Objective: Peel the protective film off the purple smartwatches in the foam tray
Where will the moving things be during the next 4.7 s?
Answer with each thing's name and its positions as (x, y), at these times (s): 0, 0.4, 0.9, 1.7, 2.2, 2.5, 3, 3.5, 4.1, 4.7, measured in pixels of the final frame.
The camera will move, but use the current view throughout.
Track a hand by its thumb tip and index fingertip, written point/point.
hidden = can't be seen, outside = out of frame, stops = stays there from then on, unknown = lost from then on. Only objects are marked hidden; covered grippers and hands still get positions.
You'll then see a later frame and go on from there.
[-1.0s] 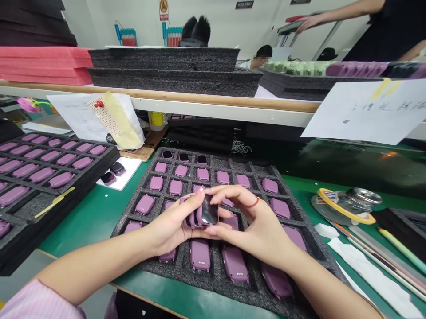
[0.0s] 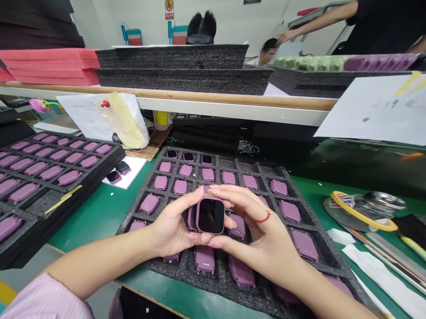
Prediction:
purple smartwatch: (211, 215) (211, 218) (213, 219) (215, 220) (220, 195) (246, 164) stops
purple smartwatch: (193, 217) (192, 219) (194, 220) (196, 219) (195, 207) (198, 206) (205, 211) (210, 217) stops
purple smartwatch: (186, 218) (186, 220) (186, 222) (189, 221) (189, 212) (189, 210) (190, 216) (192, 224) stops
clear protective film: hidden hidden hidden hidden hidden hidden (206, 210) (245, 184) (232, 186) (211, 217)
left hand: (205, 186)/(225, 208) (209, 191)/(224, 214) (212, 195)/(227, 209) (211, 189)/(215, 214) (208, 187)/(209, 198) (203, 187)/(209, 199) (205, 183)/(216, 207) (206, 184)/(233, 211) (208, 186)/(232, 210) (210, 190)/(227, 217)
right hand: (207, 239)/(212, 194) (209, 237)/(210, 198) (253, 251)/(224, 238) (206, 238)/(215, 200) (216, 198)/(217, 186) (243, 159)/(244, 156) (201, 232)/(211, 220) (259, 180)/(258, 185) (243, 199)/(242, 196) (223, 242)/(207, 233)

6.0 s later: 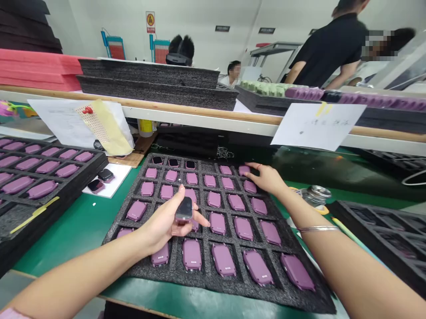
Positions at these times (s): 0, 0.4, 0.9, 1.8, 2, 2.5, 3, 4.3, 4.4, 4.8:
purple smartwatch: (184, 209) (193, 212) (198, 216) (198, 214) (197, 214) (196, 217) (197, 204) hidden hidden hidden
purple smartwatch: (190, 165) (190, 165) (190, 165) (190, 165) (190, 165) (190, 165) (190, 165) (170, 158) (162, 156) (157, 155)
purple smartwatch: (173, 162) (173, 162) (173, 162) (173, 162) (173, 162) (173, 162) (173, 162) (162, 159) (161, 158) (156, 158)
clear protective film: hidden (194, 211) (211, 196) (197, 212) (197, 212) hidden hidden hidden hidden hidden
left hand: (192, 186)/(196, 210) (191, 185)/(207, 207) (199, 188)/(213, 210) (197, 188)/(209, 209) (195, 186)/(211, 210) (190, 184)/(201, 211) (192, 184)/(197, 204) (217, 221)/(208, 232) (217, 223)/(209, 233) (212, 223)/(206, 228)
right hand: (246, 159)/(246, 162) (203, 212)/(204, 193) (218, 191)/(218, 195) (221, 228)/(200, 224) (207, 232)/(196, 227) (193, 232)/(196, 201) (197, 209)/(193, 190) (166, 160)/(164, 155) (160, 158)/(159, 153) (151, 158)/(151, 151)

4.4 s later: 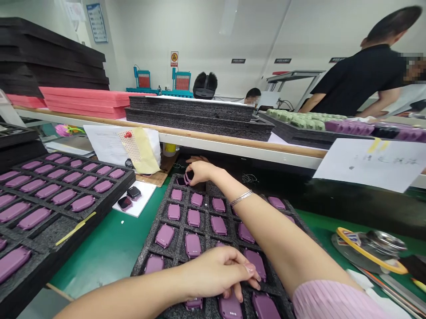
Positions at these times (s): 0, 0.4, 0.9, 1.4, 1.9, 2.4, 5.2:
purple smartwatch: (190, 176) (185, 176) (252, 241) (271, 255) (270, 258) (266, 260) hidden
purple smartwatch: (186, 178) (182, 178) (242, 237) (260, 251) (260, 253) (256, 255) hidden
purple smartwatch: (180, 182) (179, 179) (226, 234) (238, 249) (236, 252) (233, 254) hidden
left hand: (264, 266)/(252, 276) (256, 265)/(249, 270) (231, 216)/(248, 231) (245, 227)/(256, 238) (274, 285)/(257, 250) (270, 277)/(255, 246) (264, 284)/(260, 256)
right hand: (186, 178)/(185, 173) (179, 178)/(178, 170) (227, 248)/(223, 214) (233, 263)/(235, 229) (235, 265)/(234, 233) (236, 265)/(230, 238) (136, 155)/(138, 151)

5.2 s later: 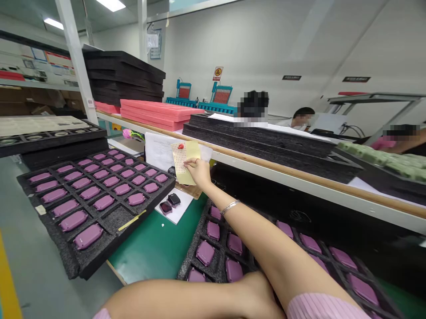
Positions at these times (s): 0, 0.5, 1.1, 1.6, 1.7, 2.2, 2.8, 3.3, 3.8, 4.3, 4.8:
purple smartwatch: hidden hidden (307, 294) (309, 282) (308, 282) (309, 288) (309, 278) (292, 265) (326, 262) (297, 262) (328, 294)
purple smartwatch: hidden hidden (293, 285) (295, 275) (295, 275) (297, 280) (293, 271) (283, 260) (276, 256) (275, 249) (287, 264)
purple smartwatch: hidden hidden (280, 277) (283, 268) (283, 269) (284, 273) (278, 268) (264, 262) (265, 255) (266, 251) (276, 263)
left hand: outside/(326, 318) outside/(320, 318) outside/(301, 289) (324, 301)/(300, 279) (325, 300)/(299, 280) (323, 301)/(293, 268) (328, 288)/(305, 278) (276, 245)/(279, 244) (308, 277)/(285, 244) (298, 250)/(281, 247) (315, 269)/(299, 262)
right hand: (183, 162)/(185, 159) (181, 161)/(183, 158) (276, 222)/(268, 218) (302, 263)/(299, 267) (301, 262)/(298, 266) (302, 264)/(296, 266) (318, 260)/(310, 251) (283, 278)/(289, 216) (311, 267)/(351, 225) (341, 267)/(341, 263) (351, 293)/(347, 304)

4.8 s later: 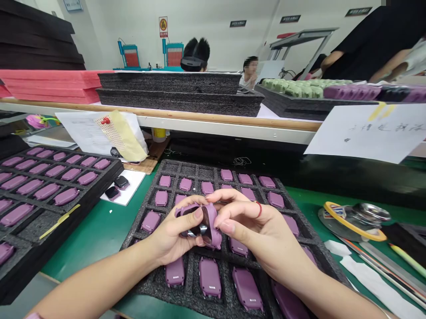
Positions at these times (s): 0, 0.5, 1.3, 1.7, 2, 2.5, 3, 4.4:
purple smartwatch: (211, 226) (210, 226) (209, 223) (209, 223) (212, 215) (211, 229) (208, 222) (282, 173)
purple smartwatch: (192, 212) (191, 212) (190, 211) (188, 211) (187, 209) (194, 212) (192, 209) (201, 214)
left hand: (206, 208)/(206, 205) (205, 208)/(207, 204) (202, 205)/(205, 203) (202, 207)/(203, 202) (200, 205)/(196, 201) (211, 215)/(215, 200) (206, 208)/(212, 202) (228, 219)/(215, 212)
right hand: (215, 221)/(217, 230) (213, 224)/(215, 232) (212, 219)/(213, 228) (213, 218)/(213, 201) (206, 227)/(205, 201) (217, 236)/(208, 211) (198, 238)/(199, 200) (273, 178)/(277, 173)

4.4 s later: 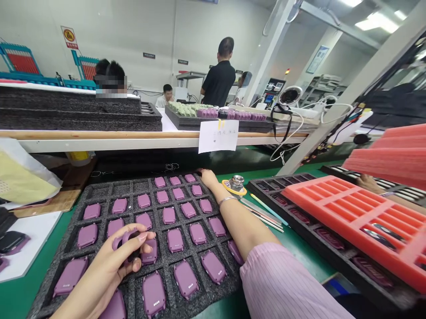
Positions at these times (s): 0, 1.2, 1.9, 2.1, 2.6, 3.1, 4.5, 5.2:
purple smartwatch: (130, 237) (125, 253) (149, 244) (150, 243) (149, 242) (153, 239) (150, 247) (151, 236)
purple smartwatch: (118, 243) (117, 257) (138, 247) (139, 247) (138, 245) (141, 243) (140, 253) (141, 240)
left hand: (154, 230)/(147, 227) (138, 237)/(136, 222) (130, 225)/(151, 232) (133, 224)/(148, 240) (163, 264)/(157, 236) (157, 253)/(157, 230) (159, 256)/(162, 231) (160, 253)/(157, 223)
right hand: (195, 178)/(197, 173) (106, 287)/(106, 220) (140, 258)/(120, 229) (139, 261)/(120, 217) (136, 267)/(124, 204) (142, 259)/(125, 200) (139, 258)/(130, 209) (142, 254)/(135, 191)

